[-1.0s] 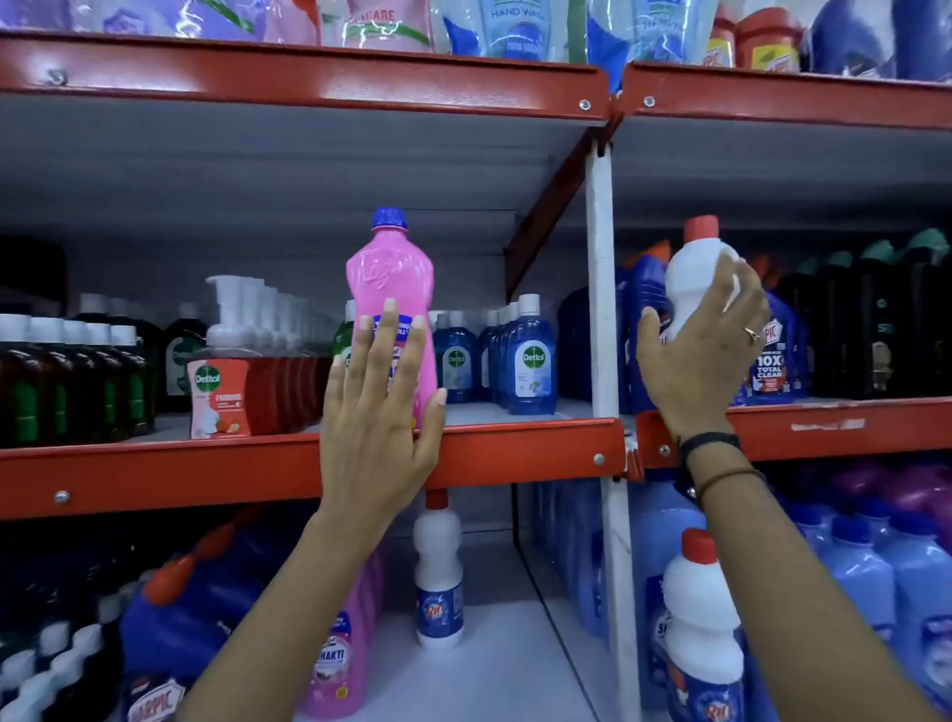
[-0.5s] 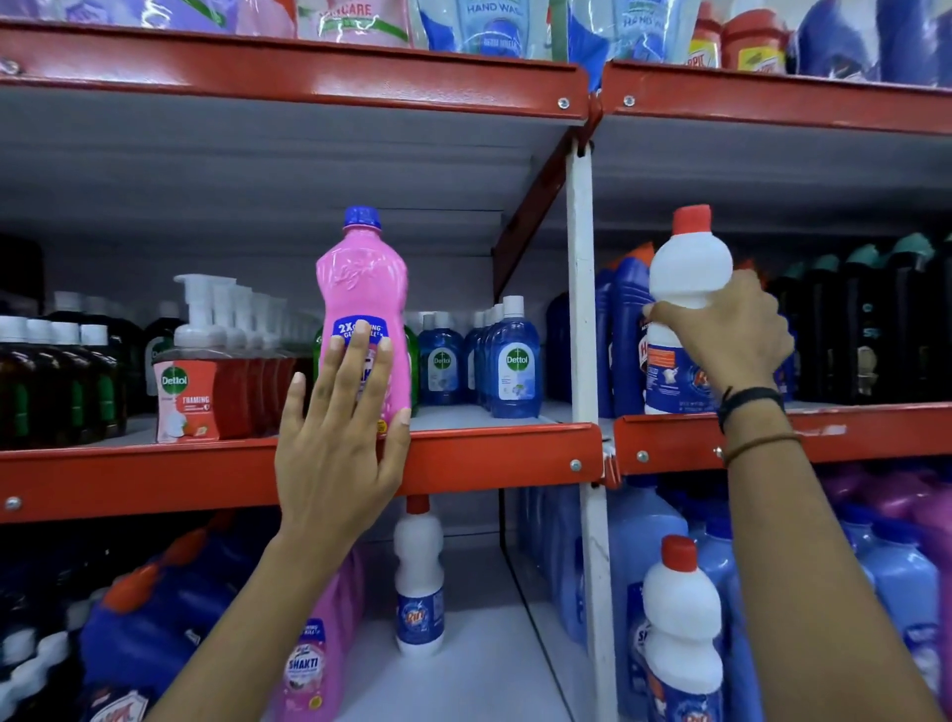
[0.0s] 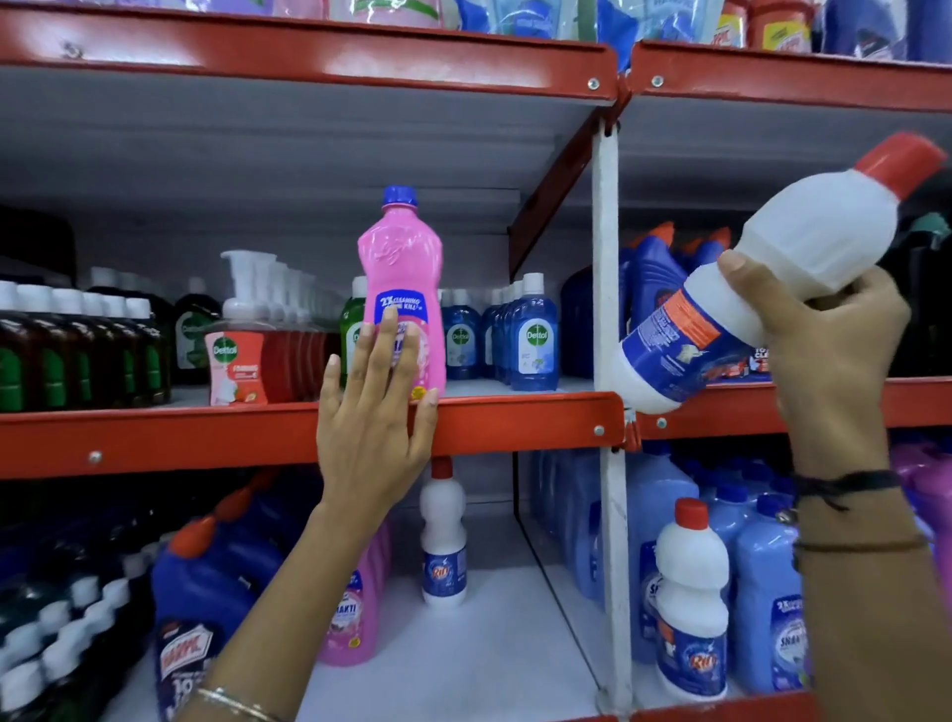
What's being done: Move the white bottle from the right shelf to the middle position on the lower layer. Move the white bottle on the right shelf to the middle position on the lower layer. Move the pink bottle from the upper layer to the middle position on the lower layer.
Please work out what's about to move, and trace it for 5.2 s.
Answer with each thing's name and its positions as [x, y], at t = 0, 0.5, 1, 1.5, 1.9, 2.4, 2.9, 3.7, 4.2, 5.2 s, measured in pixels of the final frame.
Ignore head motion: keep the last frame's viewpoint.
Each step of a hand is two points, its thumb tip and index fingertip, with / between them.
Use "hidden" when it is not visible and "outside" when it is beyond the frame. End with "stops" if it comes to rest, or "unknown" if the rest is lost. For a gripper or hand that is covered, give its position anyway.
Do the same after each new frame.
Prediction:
white bottle with red cap: [766, 283] [514, 533] [443, 569] [432, 563] [420, 563] stops
white bottle with red cap: [692, 603] [692, 603] [692, 603] [692, 603] [692, 603] [688, 592] [681, 586] [436, 611] [428, 616] [396, 627]
pink Shakti bottle with blue cap: [400, 295] [400, 295] [400, 295] [400, 295] [400, 295] [400, 295] [400, 295] [400, 295] [400, 295] [438, 259]
left hand: [426, 390]/[406, 328] [399, 412]/[383, 350] [400, 409]/[384, 352] [398, 410]/[384, 353] [398, 411]/[384, 352] [396, 411]/[381, 349] [397, 410]/[382, 350] [398, 411]/[382, 354] [366, 407]/[345, 345] [279, 417]/[256, 353]
right hand: [730, 243]/[775, 250] [481, 528]/[543, 482] [415, 562]/[472, 541] [406, 550]/[463, 543] [443, 554]/[504, 527] [655, 591]/[732, 568] [651, 576]/[721, 551] [404, 603]/[464, 564] [391, 620]/[466, 566] [356, 274]/[467, 263]

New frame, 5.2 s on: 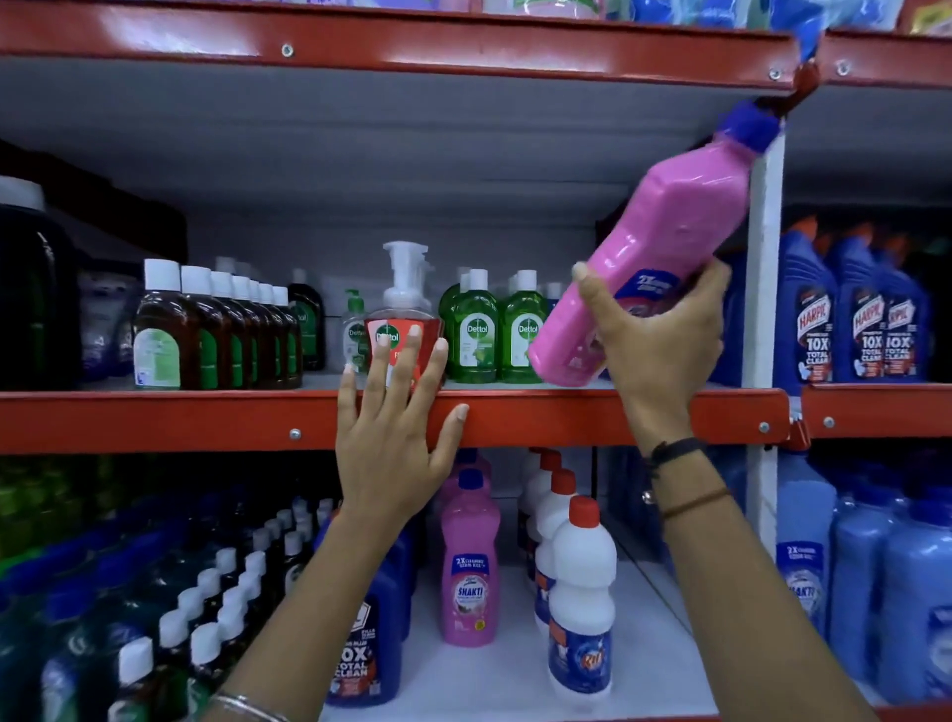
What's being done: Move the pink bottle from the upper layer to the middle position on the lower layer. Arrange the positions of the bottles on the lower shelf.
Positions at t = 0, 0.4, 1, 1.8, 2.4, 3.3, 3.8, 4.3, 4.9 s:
pink Shakti bottle with blue cap: [652, 250] [623, 445] [471, 598] stops
left hand: [458, 402]/[433, 340] [455, 403]/[436, 345] [449, 404]/[441, 348] [465, 458]/[449, 397] [539, 618]/[550, 588] [465, 644]/[477, 595] [424, 627]/[451, 578] [320, 638]/[358, 590] [270, 629]/[318, 569]
right hand: [578, 264]/[668, 255] [547, 470]/[649, 436] [428, 610]/[503, 575] [515, 646]/[542, 604] [681, 606]/[601, 599] [621, 657]/[569, 620] [544, 608]/[500, 592] [485, 668]/[463, 614] [433, 615]/[392, 598]

